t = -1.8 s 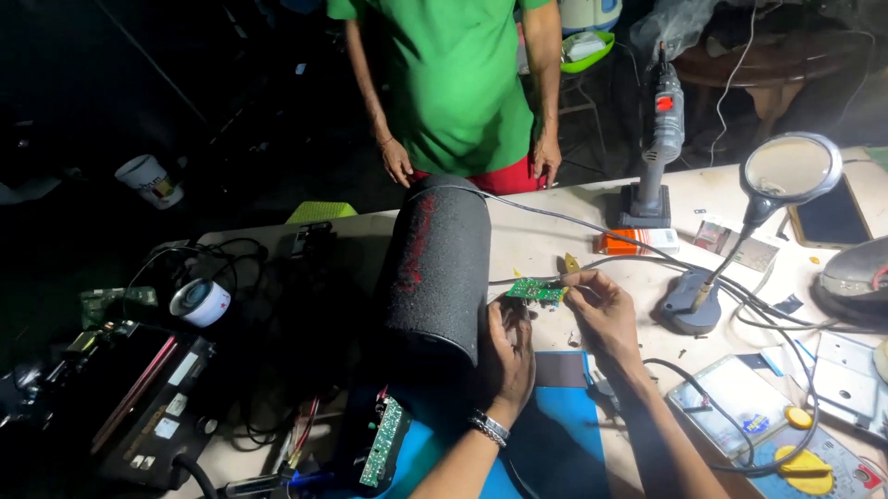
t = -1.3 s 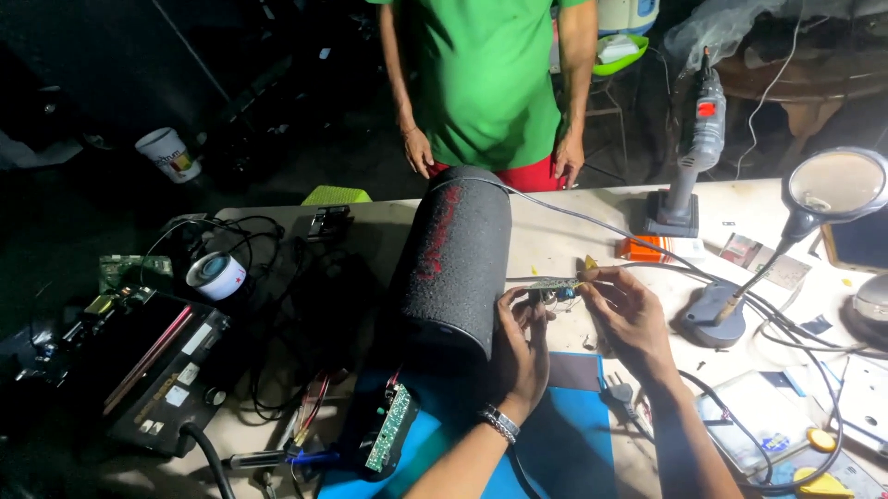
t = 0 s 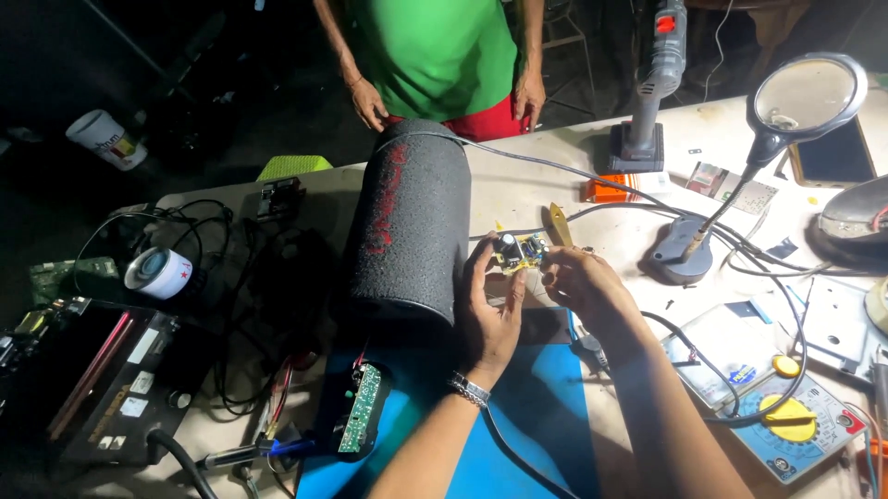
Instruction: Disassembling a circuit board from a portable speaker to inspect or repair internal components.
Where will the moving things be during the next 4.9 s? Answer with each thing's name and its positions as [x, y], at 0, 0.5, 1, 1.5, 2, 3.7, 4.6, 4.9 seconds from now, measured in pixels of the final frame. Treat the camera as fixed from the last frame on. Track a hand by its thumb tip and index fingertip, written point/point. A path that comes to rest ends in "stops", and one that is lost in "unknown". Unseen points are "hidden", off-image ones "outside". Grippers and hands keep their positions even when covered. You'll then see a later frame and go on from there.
small yellow and green circuit board: [522, 251] [522, 259] [520, 259] [521, 261] [537, 261] [549, 273] [552, 290] [555, 295]
black control panel with green circuit board: [359, 409] [359, 409] [359, 409] [359, 409] [359, 409] [359, 409] [364, 393] [371, 388]
left hand: [525, 272]/[490, 241] [528, 274]/[498, 242] [523, 275]/[497, 245] [521, 276]/[498, 241] [519, 290]/[504, 255] [368, 225]/[361, 212] [355, 409]/[345, 374] [357, 408]/[348, 376]
right hand: [548, 255]/[539, 255] [566, 241]/[561, 234] [623, 247]/[606, 234] [535, 245]/[533, 238] [561, 243]/[558, 236] [563, 261]/[561, 249] [554, 290]/[565, 258] [541, 308]/[554, 277]

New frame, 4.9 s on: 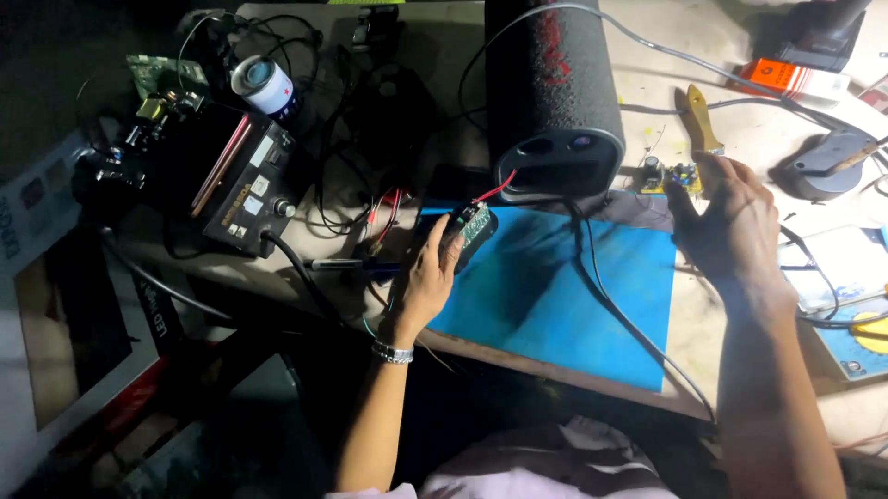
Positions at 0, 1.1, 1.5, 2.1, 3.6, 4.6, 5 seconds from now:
black control panel with green circuit board: [468, 231] [514, 260] [506, 260] [513, 258] [480, 262] [481, 265] [499, 262]
left hand: [458, 244]/[445, 217] [470, 242]/[488, 244] [468, 240]/[488, 244] [477, 247]/[493, 267] [444, 262]/[455, 258] [442, 260]/[457, 273] [456, 248]/[473, 265]
right hand: [670, 185]/[692, 157] [556, 299]/[551, 286] [557, 305]/[550, 289] [550, 298]/[549, 291] [553, 315]/[551, 295] [550, 316]/[552, 300] [544, 285]/[550, 259]

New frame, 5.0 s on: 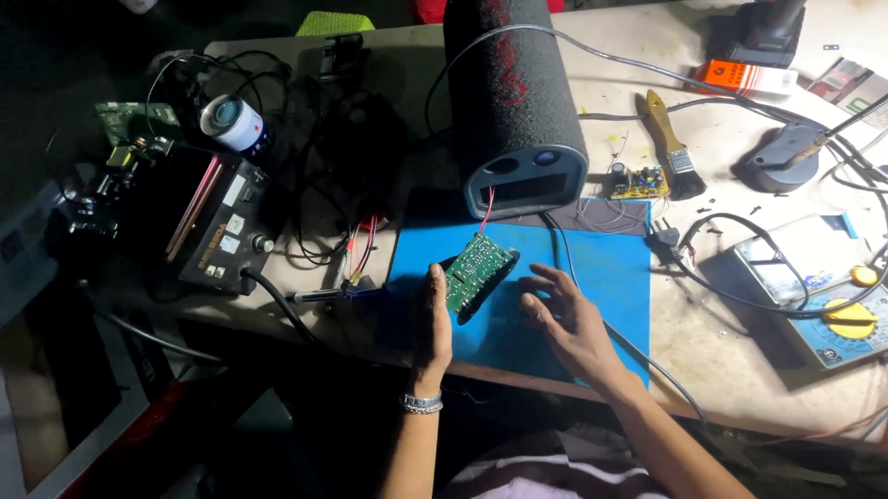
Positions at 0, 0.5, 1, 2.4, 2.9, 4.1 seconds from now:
black control panel with green circuit board: [477, 274] [490, 261] [501, 248] [443, 249] [448, 254] [493, 264]
left hand: [433, 264]/[454, 279] [434, 254]/[450, 247] [517, 253]/[471, 232] [415, 261]/[450, 248] [421, 261]/[454, 248] [471, 265]/[458, 240]
right hand: [520, 294]/[525, 267] [504, 228]/[505, 226] [524, 219]/[523, 216] [544, 225]/[538, 247] [557, 193]/[566, 218] [544, 287]/[538, 311]

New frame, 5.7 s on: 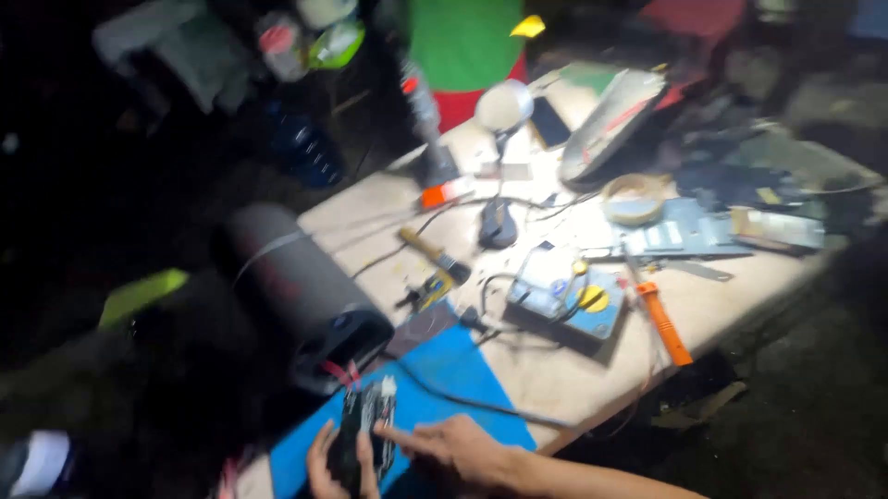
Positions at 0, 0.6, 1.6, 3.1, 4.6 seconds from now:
right hand: [419, 464]/[383, 428] [399, 438]/[363, 430] [395, 438]/[363, 432] [393, 446]/[365, 432] [398, 447]/[363, 433]

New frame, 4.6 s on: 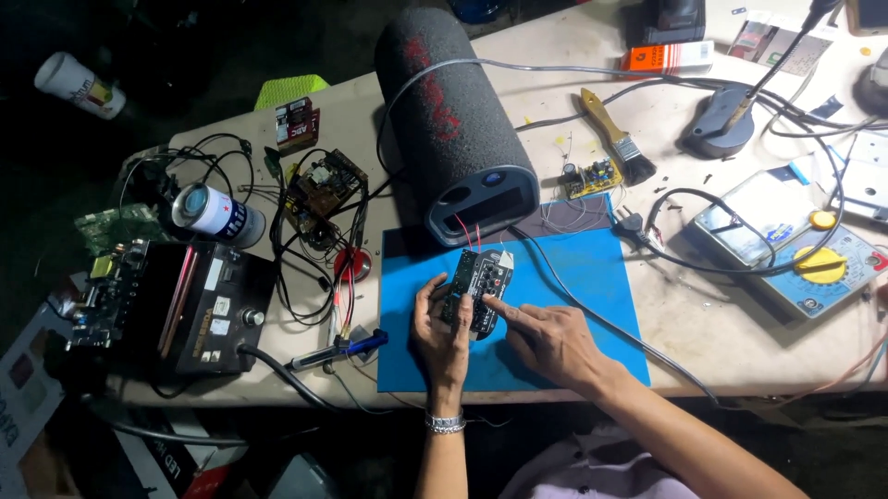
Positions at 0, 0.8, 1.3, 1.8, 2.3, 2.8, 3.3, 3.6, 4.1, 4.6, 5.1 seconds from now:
black control panel with green circuit board: [479, 290] [480, 293] [478, 292] [483, 286] [497, 287] [498, 267] [482, 250] [481, 253] [487, 246] [485, 237] [481, 233]
left hand: [473, 297]/[448, 276] [467, 299]/[445, 276] [460, 298]/[440, 275] [454, 299]/[465, 283] [455, 302]/[432, 268] [471, 292]/[458, 273] [456, 280]/[443, 265] [453, 278]/[446, 269] [459, 279]/[453, 269] [451, 264]/[446, 252] [452, 261]/[444, 251]
right hand: [513, 324]/[485, 298] [579, 394]/[557, 369] [519, 313]/[525, 297] [502, 337]/[509, 320] [532, 308]/[522, 299] [546, 277]/[523, 274] [519, 258]/[499, 254] [497, 310]/[498, 264] [524, 247]/[512, 243] [529, 238]/[514, 231] [527, 233]/[529, 229]

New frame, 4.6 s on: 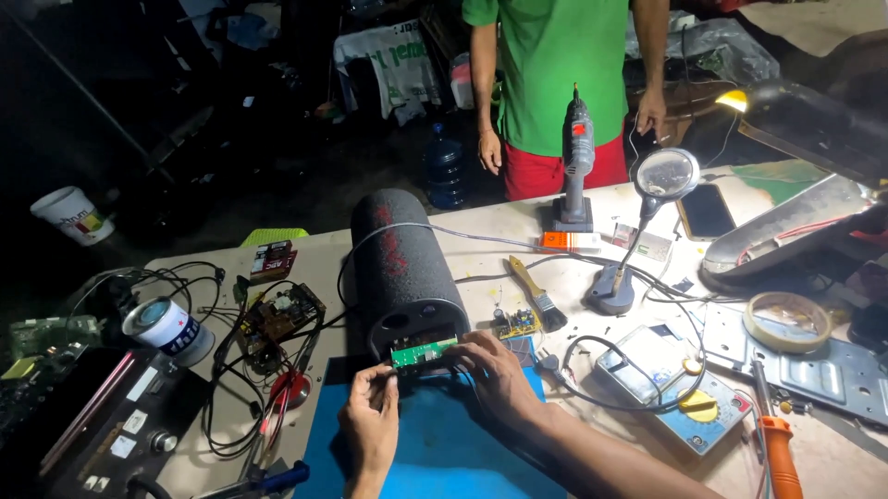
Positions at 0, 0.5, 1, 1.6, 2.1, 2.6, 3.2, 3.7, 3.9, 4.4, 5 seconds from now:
black control panel with green circuit board: [425, 356] [422, 353] [422, 354] [424, 357] [423, 369] [422, 370] [413, 389] [421, 382] [417, 379] [422, 390] [425, 407]
left hand: [393, 382]/[389, 370] [394, 379]/[387, 369] [392, 377]/[387, 369] [388, 376]/[385, 369] [386, 381]/[387, 364] [414, 393]/[392, 358] [391, 387]/[384, 360] [393, 404]/[383, 359] [430, 420]/[411, 383] [428, 419]/[397, 391] [433, 425]/[405, 391]
right hand: [460, 357]/[449, 350] [460, 355]/[463, 351] [467, 355]/[459, 343] [462, 363]/[462, 358] [462, 358]/[461, 367] [465, 356]/[462, 363] [442, 407]/[437, 406] [446, 406]/[443, 395] [447, 412]/[449, 402] [444, 411]/[447, 413] [458, 381]/[450, 363]

